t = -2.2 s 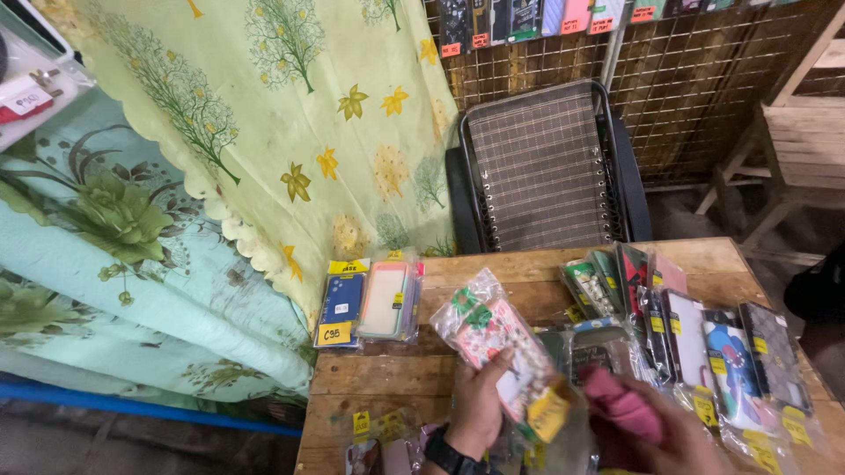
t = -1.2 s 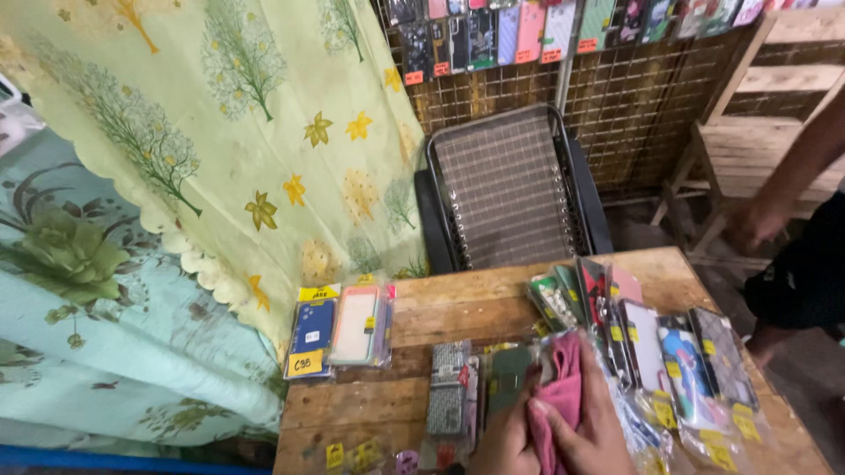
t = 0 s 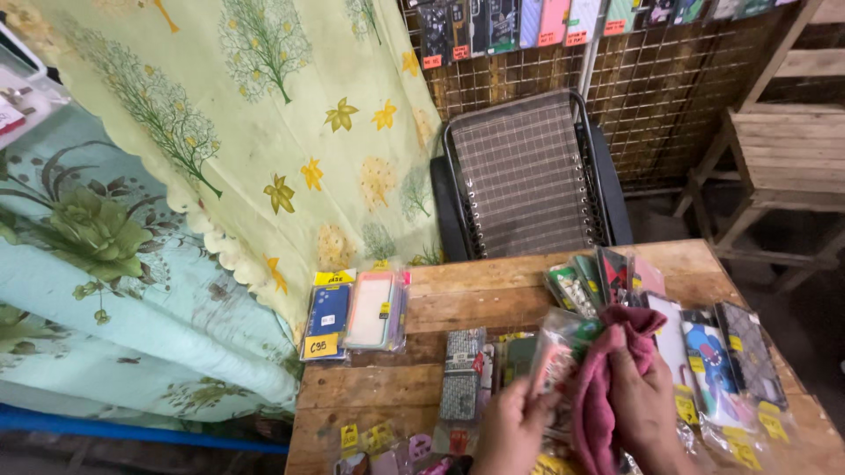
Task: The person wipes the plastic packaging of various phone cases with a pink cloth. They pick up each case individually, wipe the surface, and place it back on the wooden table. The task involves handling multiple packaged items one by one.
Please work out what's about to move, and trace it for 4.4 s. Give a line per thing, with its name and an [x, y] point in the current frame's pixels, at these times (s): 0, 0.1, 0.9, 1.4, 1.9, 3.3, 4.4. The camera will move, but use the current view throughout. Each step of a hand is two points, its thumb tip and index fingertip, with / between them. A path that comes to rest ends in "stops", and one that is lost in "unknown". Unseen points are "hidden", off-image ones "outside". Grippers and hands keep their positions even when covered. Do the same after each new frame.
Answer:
pink cloth: [607, 383] [589, 387] [559, 415] [575, 417] [608, 403] [565, 399] [600, 385]
packaged floral LV phone case: [557, 376] [540, 367] [537, 362] [566, 354] [513, 383] hidden [495, 359]
left hand: [552, 394]/[549, 381] [537, 374]/[536, 378] [506, 355]/[497, 330] [526, 373]/[531, 362] [500, 353]/[498, 337] [555, 445]/[546, 425] [467, 349]/[480, 362]
right hand: [618, 339]/[607, 327] [600, 343]/[592, 344] [543, 414]/[540, 395] [571, 404]/[567, 385] [625, 382]/[603, 388] [572, 396]/[576, 369] [625, 360]/[613, 354]

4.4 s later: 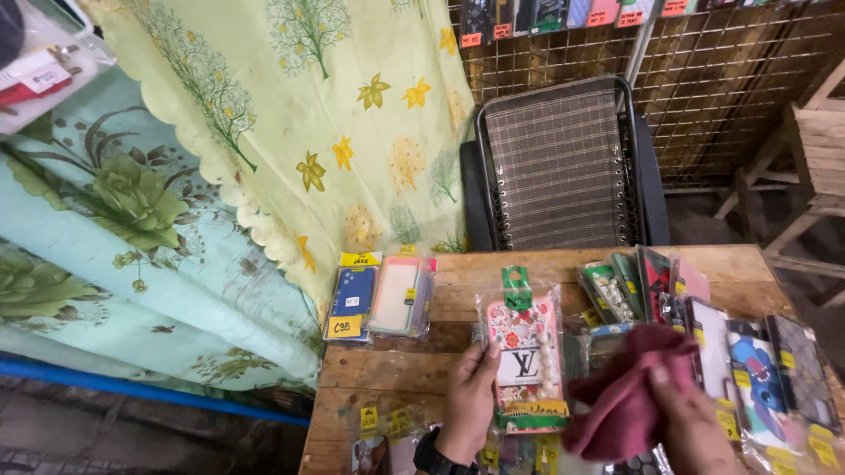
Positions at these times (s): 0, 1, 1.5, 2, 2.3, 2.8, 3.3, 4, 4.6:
pink cloth: [631, 393] [636, 407] [642, 417] [640, 423] [640, 427] [635, 431] [644, 438] [578, 404] [578, 404]
packaged floral LV phone case: [524, 359] [442, 296] [405, 286] stops
packaged blue-grey monogram phone case: [483, 367] [483, 367] [483, 367] [483, 367] [483, 367] [490, 369] [483, 395] [577, 345] [555, 373]
left hand: [495, 345]/[507, 359] [436, 340]/[419, 315] [389, 306]/[379, 294] [412, 311]/[365, 294] [413, 316]/[365, 298] [476, 368]/[511, 360] [485, 388]/[497, 387] [595, 421]/[597, 396] [565, 378]/[570, 363]
right hand: [661, 371]/[646, 363] [633, 402]/[647, 380] [635, 423]/[645, 391] [633, 426]/[651, 391] [634, 431]/[643, 402] [630, 435]/[637, 409] [637, 445]/[641, 415] [549, 430]/[558, 369] [563, 416]/[573, 372]

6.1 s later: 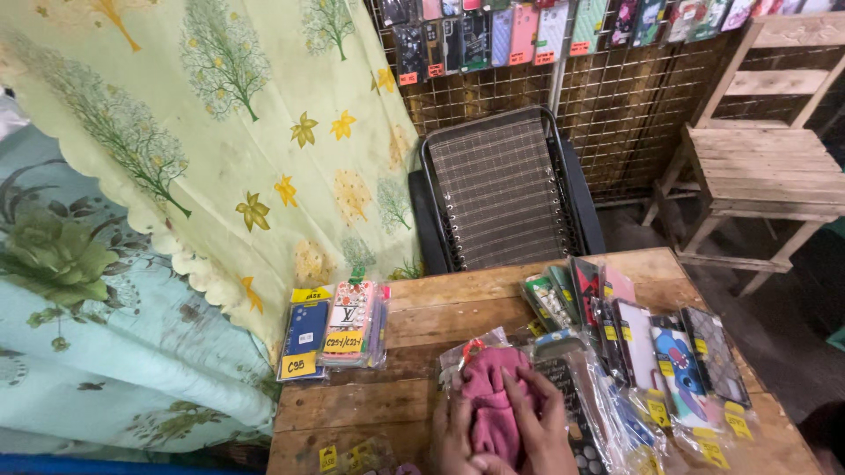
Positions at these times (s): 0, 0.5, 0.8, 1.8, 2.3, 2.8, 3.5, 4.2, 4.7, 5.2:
pink cloth: [496, 400] [542, 400] [572, 389] [532, 412] [550, 412] [563, 402] [622, 405] [619, 416] [604, 435] [592, 442]
packaged blue-grey monogram phone case: [475, 376] [504, 416] [526, 403] [502, 357] [463, 382] [531, 378] [413, 332] [403, 338] stops
left hand: [460, 388]/[480, 374] [502, 398]/[486, 382] [548, 450]/[541, 405] [497, 384]/[486, 367] [447, 380]/[460, 373] [517, 408]/[491, 385] [445, 357]/[391, 333] [442, 373]/[446, 340] [468, 397]/[452, 354] [444, 354]/[434, 362]
right hand: [476, 449]/[507, 373] [530, 391]/[531, 377] [568, 357]/[561, 353] [531, 410]/[531, 387] [547, 422]/[543, 412] [547, 392]/[543, 379] [611, 412]/[613, 391] [611, 424]/[612, 399] [597, 450]/[604, 419] [586, 459]/[588, 438]

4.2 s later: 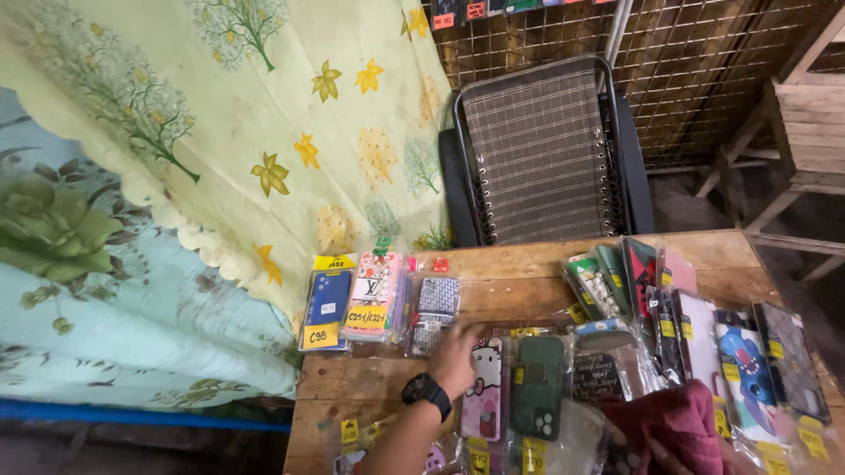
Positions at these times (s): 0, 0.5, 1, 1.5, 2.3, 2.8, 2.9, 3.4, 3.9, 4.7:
pink cloth: [669, 425] [651, 443] [635, 448] [646, 439] [563, 413] [671, 378] [660, 386] [607, 401] [710, 411] [608, 394]
packaged light pink Hello Kitty phone case: [483, 389] [477, 407] [498, 412] [494, 424] [600, 394] [546, 411] [565, 424] [554, 461] outside [548, 445]
left hand: [471, 355]/[476, 321] [498, 385]/[483, 338] [475, 340]/[464, 347] [444, 380]/[453, 379] [564, 464]/[563, 403] [505, 443]/[500, 383] [521, 454]/[525, 397] [575, 428]/[571, 404] [536, 403]/[538, 391] [568, 452]/[532, 395]
right hand: [660, 432]/[663, 405] [642, 459]/[652, 426] [627, 467]/[630, 443] [642, 442]/[640, 420] [550, 450]/[570, 381] [676, 381]/[647, 361] [657, 382]/[638, 361] [605, 408]/[601, 386] [695, 399]/[691, 380] [619, 411]/[622, 384]

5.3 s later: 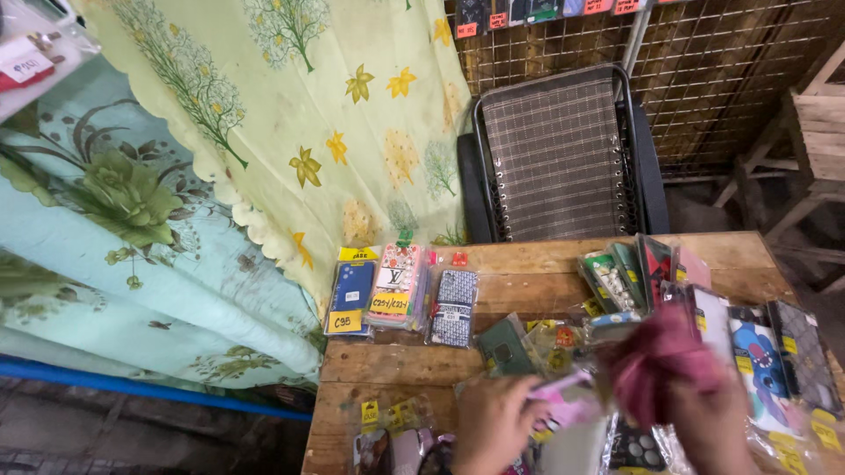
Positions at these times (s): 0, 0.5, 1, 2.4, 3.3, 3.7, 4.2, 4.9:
pink cloth: [660, 363] [778, 394] [743, 400] [553, 435] [564, 401] [635, 388] [665, 377] [587, 402]
packaged light pink Hello Kitty phone case: [565, 402] [460, 295] [458, 288] [455, 303] stops
packaged magenta Hello Kitty phone case: [488, 412] [488, 412] [488, 412] [536, 370] [567, 397] [586, 413] [618, 420] [551, 364]
left hand: [546, 404]/[535, 387] [445, 296]/[436, 270] [467, 297]/[469, 281] [556, 424]/[560, 404] [604, 430]/[599, 393] [587, 416]/[569, 365] [610, 457]/[601, 416] [551, 384]/[520, 353]
right hand: [666, 372]/[664, 353] [760, 369]/[741, 351] [727, 386]/[716, 371] [567, 448]/[579, 390] [606, 394]/[602, 358] [632, 384]/[617, 372] [664, 371]/[662, 347] [574, 414]/[572, 390]

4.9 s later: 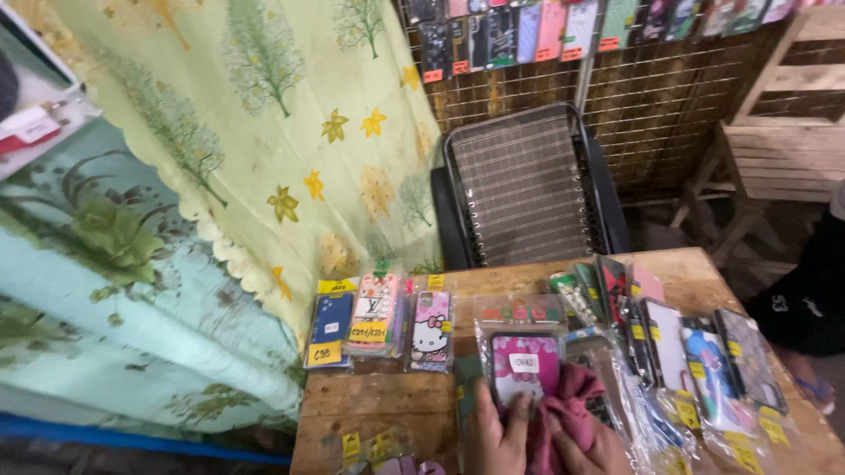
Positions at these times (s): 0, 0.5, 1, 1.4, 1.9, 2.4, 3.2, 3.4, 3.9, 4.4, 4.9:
pink cloth: [565, 416] [570, 418] [519, 429] [514, 408] [568, 391] [619, 392] [642, 409] [651, 414] [632, 440] [611, 437] [506, 432]
packaged magenta Hello Kitty phone case: [524, 376] [501, 385] [478, 381] [477, 386] [520, 393] [452, 334] [486, 286] [495, 295] [495, 307] stops
packaged dark green phone case: [467, 393] [467, 393] [467, 393] [467, 393] [467, 393] [467, 393] [467, 393] [467, 393] [485, 399] [490, 427] [495, 369]
left hand: [527, 397]/[498, 369] [510, 411]/[473, 381] [503, 390]/[490, 373] [478, 381]/[476, 359] [527, 447]/[491, 385] [455, 359]/[434, 335] [477, 308]/[470, 295] [483, 317]/[467, 293] [513, 404]/[468, 376] [511, 431]/[473, 404] [507, 416]/[522, 400]
right hand: [554, 428]/[550, 405] [548, 419]/[558, 382] [515, 444]/[511, 407] [516, 421]/[510, 391] [557, 401]/[560, 389] [623, 399]/[625, 377] [627, 410]/[637, 388] [629, 414]/[639, 392] [626, 435]/[633, 410] [617, 454]/[621, 434] [502, 463]/[505, 405]

